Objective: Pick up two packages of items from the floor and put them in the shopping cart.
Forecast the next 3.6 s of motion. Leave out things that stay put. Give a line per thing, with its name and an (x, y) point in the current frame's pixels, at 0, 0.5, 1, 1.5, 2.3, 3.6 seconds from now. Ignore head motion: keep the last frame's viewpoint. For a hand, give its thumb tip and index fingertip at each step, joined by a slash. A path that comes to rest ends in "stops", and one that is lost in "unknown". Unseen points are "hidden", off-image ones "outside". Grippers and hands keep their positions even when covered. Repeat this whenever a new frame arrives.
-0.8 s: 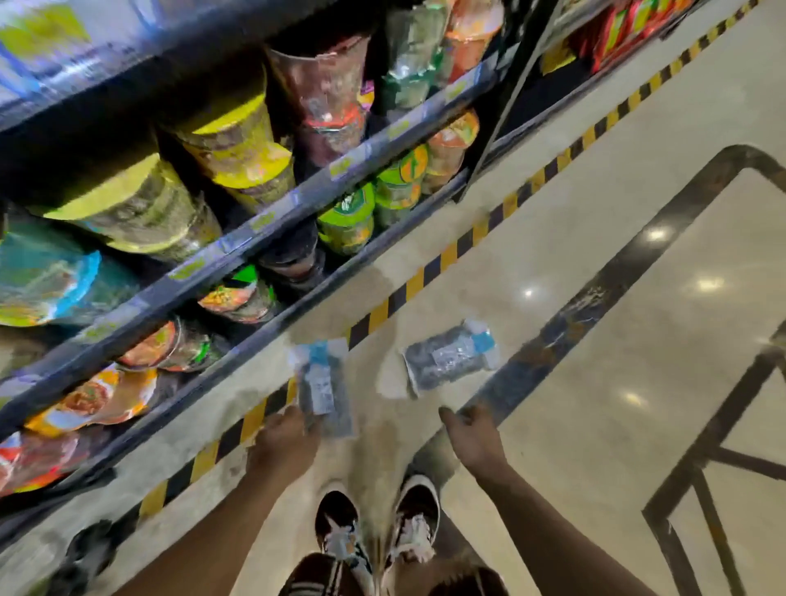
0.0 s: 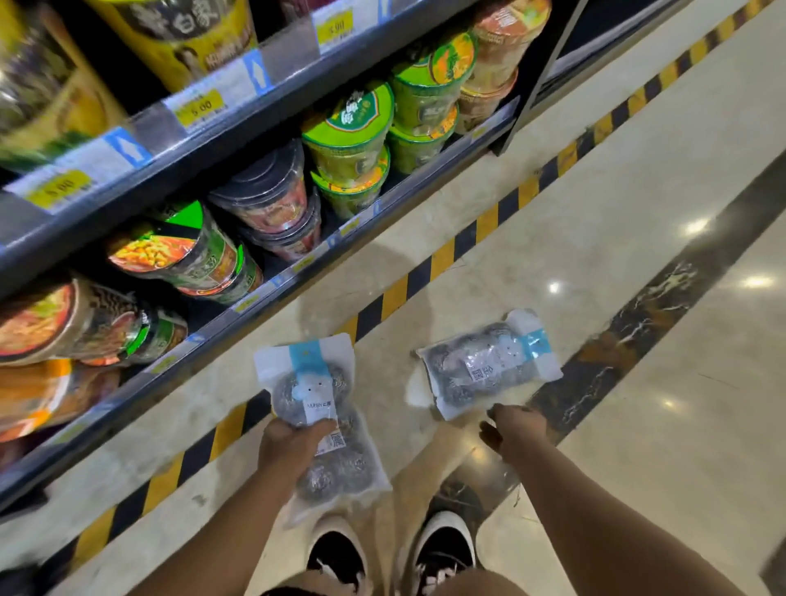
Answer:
clear pack of steel scourers with blue label: (322, 428) (314, 424) (322, 565) hidden hidden hidden
clear pack of steel scourers with blue label: (486, 364) (492, 364) (598, 523) hidden hidden hidden
left hand: (335, 426)/(321, 421) (322, 426)/(316, 418) (323, 508)/(282, 501) unknown
right hand: (487, 412)/(496, 416) (468, 358)/(479, 381) (579, 530)/(583, 541) unknown

